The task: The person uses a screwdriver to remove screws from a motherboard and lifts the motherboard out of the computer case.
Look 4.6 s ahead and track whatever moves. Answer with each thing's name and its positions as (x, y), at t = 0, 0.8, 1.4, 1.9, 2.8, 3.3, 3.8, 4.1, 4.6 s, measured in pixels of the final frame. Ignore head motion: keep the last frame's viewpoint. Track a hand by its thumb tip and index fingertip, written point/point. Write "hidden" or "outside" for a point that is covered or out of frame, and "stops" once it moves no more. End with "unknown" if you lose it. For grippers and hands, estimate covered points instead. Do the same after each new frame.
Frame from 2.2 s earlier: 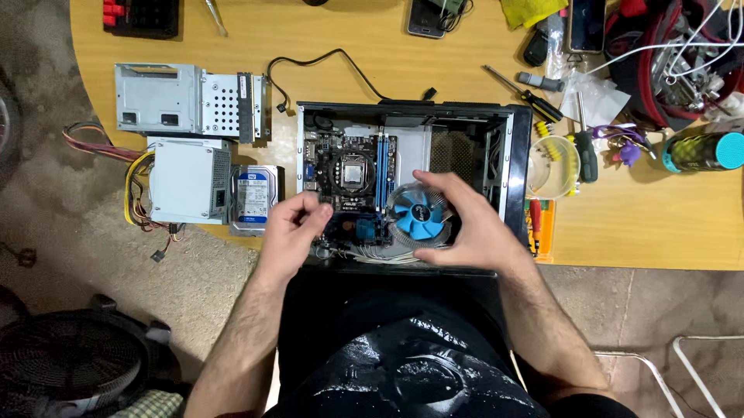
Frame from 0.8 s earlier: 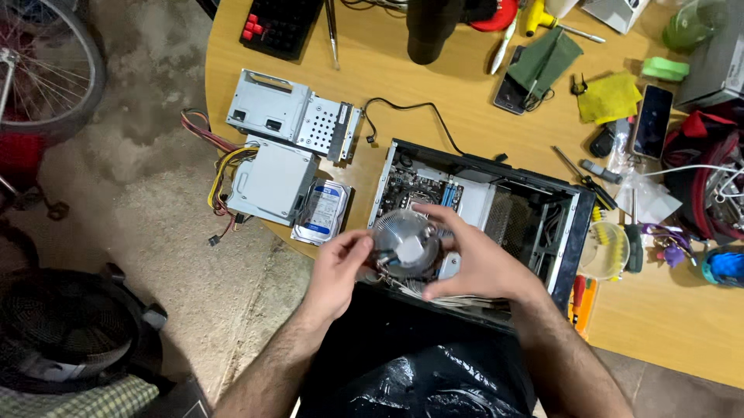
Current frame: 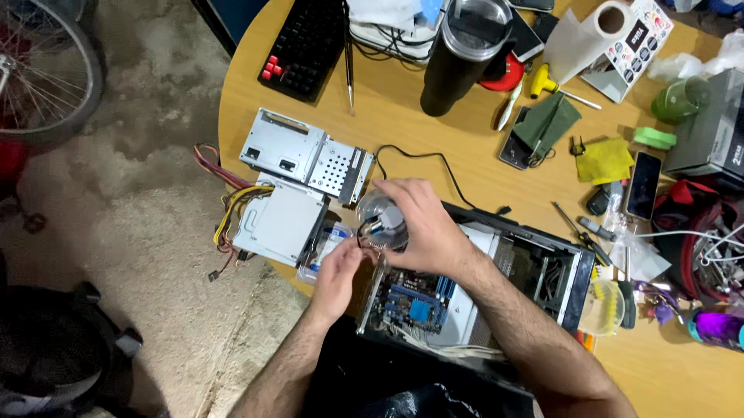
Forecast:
round CPU cooler with blue fan: (382, 221) (389, 142) (398, 144) stops
orange and red screwdriver: (576, 345) (576, 345) (576, 345) (576, 345) (583, 350) (597, 351) (497, 329) (478, 317) (474, 310)
left hand: (357, 247)/(375, 243) (380, 198)/(372, 172) (404, 271)/(405, 262) (421, 323)/(416, 327) (468, 359)/(468, 361) (441, 348)/(435, 350) (398, 303)/(397, 299) (377, 322)/(369, 303) (427, 364)/(427, 344)
right hand: (386, 252)/(373, 180) (391, 167)/(387, 110) (464, 243)/(470, 242) (476, 356)/(474, 349) (574, 352)/(587, 356) (585, 358)/(597, 367) (487, 338)/(505, 310) (471, 323)/(484, 307) (467, 315)/(480, 302)

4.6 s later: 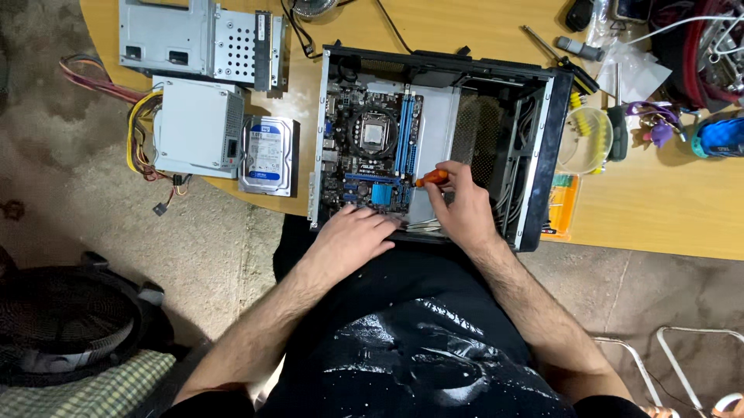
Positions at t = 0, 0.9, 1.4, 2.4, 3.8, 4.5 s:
orange and red screwdriver: (432, 178) (422, 183) (412, 189) (414, 184) (452, 93) (440, 84)
left hand: (395, 246)/(393, 227) (387, 243)/(383, 222) (404, 203)/(402, 189) (418, 185)/(404, 187) (406, 173)/(401, 184) (413, 179)/(409, 188)
right hand: (429, 186)/(440, 167) (420, 188)/(422, 181) (406, 192)/(409, 181) (415, 189)/(413, 180) (454, 98)/(458, 74) (433, 90)/(437, 67)

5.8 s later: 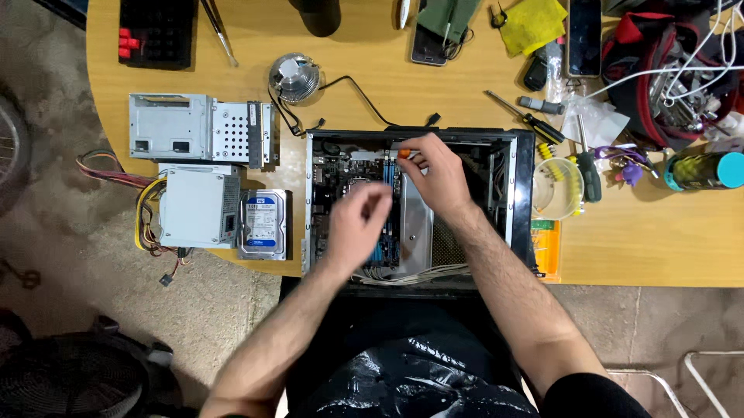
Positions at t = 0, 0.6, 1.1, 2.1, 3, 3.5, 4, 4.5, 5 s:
orange and red screwdriver: (403, 153) (411, 149) (404, 154) (406, 154) (347, 149) (331, 155) (330, 157) (337, 158) (331, 152)
left hand: (386, 198)/(391, 195) (408, 152)/(412, 149) (405, 160)/(393, 155) (412, 154)/(403, 147) (295, 127)/(299, 130) (307, 159)/(303, 147) (321, 152)/(320, 122) (315, 144)/(322, 135) (314, 145)/(322, 136)
right hand: (400, 159)/(398, 143) (404, 158)/(414, 146) (401, 159)/(402, 149) (401, 166)/(401, 136) (346, 156)/(343, 132) (332, 155)/(335, 150) (337, 162)/(337, 160) (337, 163)/(339, 161) (328, 154)/(330, 143)

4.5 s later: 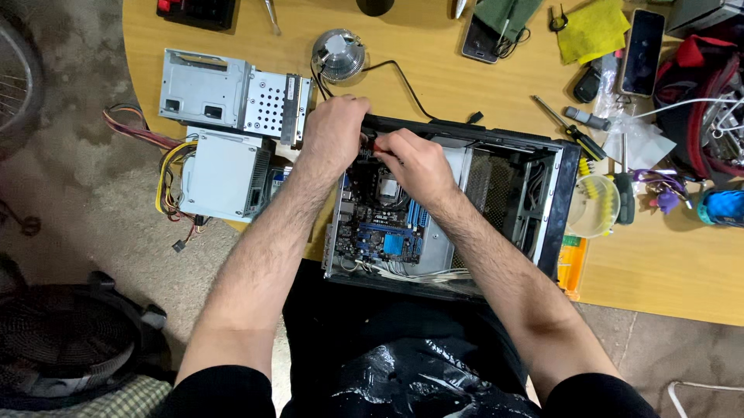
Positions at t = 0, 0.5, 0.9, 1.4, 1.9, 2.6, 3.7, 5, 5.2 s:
orange and red screwdriver: (378, 146) (373, 139) (366, 141) (364, 141) (369, 140) (370, 137) (374, 138) (345, 243) (346, 241)
left hand: (354, 129)/(363, 120) (354, 129)/(363, 121) (357, 138)/(366, 110) (377, 146)/(363, 139) (370, 138)/(363, 136) (367, 139)/(366, 138) (359, 125)/(358, 127) (325, 265)/(320, 266) (327, 266)/(321, 267)
right hand: (377, 151)/(381, 150) (369, 141)/(374, 130) (366, 147)/(358, 136) (372, 153)/(362, 121) (360, 148)/(353, 110) (373, 147)/(355, 105) (369, 146)/(366, 129) (345, 248)/(349, 237) (345, 247)/(351, 238)

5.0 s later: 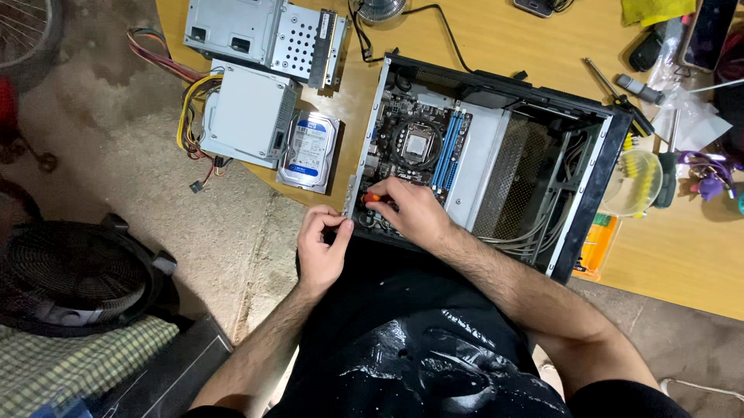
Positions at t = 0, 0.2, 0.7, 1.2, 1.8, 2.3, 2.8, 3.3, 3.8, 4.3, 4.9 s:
left hand: (348, 219)/(342, 220) (350, 221)/(343, 221) (351, 215)/(350, 204) (373, 201)/(358, 197) (380, 210)/(361, 199) (377, 213)/(360, 198) (374, 210)/(360, 199) (376, 211)/(371, 201) (367, 206)/(369, 201) (370, 207)/(364, 194) (375, 206)/(360, 192)
right hand: (370, 204)/(375, 193) (371, 202)/(377, 194) (358, 207)/(359, 200) (362, 205)/(366, 189) (361, 210)/(363, 185) (359, 219)/(365, 192) (361, 212)/(361, 196) (364, 207)/(366, 182) (368, 205)/(370, 183) (364, 209)/(371, 188) (363, 204)/(365, 187)

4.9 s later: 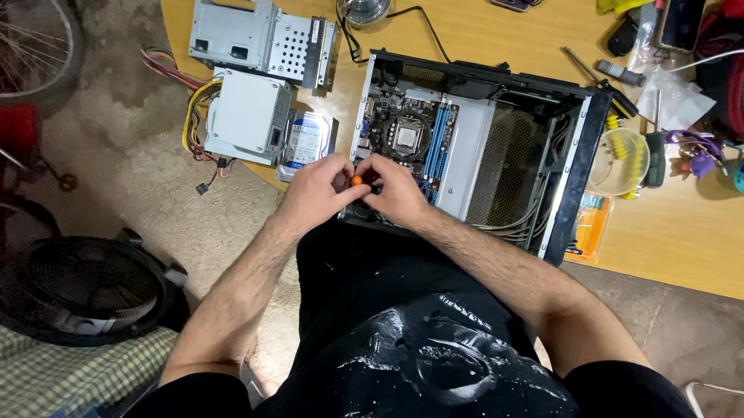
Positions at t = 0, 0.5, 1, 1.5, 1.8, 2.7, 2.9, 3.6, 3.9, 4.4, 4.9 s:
orange and red screwdriver: (357, 180) (364, 173) (434, 162) (473, 178) (488, 188) (641, 177) (654, 178) (466, 197) (472, 186) (471, 184) (454, 184)
left hand: (366, 190)/(352, 177) (347, 179)/(340, 170) (362, 177)/(376, 160) (423, 195)/(431, 175) (427, 194)/(430, 177) (496, 235)/(513, 215) (467, 219)/(470, 220) (404, 201)/(403, 200) (404, 201)/(398, 202) (406, 200)/(399, 202) (409, 194)/(410, 192)
right hand: (356, 191)/(358, 174) (360, 183)/(364, 162) (421, 171)/(446, 149) (461, 185)/(493, 164) (475, 203)/(477, 176) (622, 177)/(632, 175) (636, 172)/(639, 167) (450, 199)/(453, 195) (461, 186)/(461, 181) (463, 184)/(463, 178) (446, 191)/(444, 174)

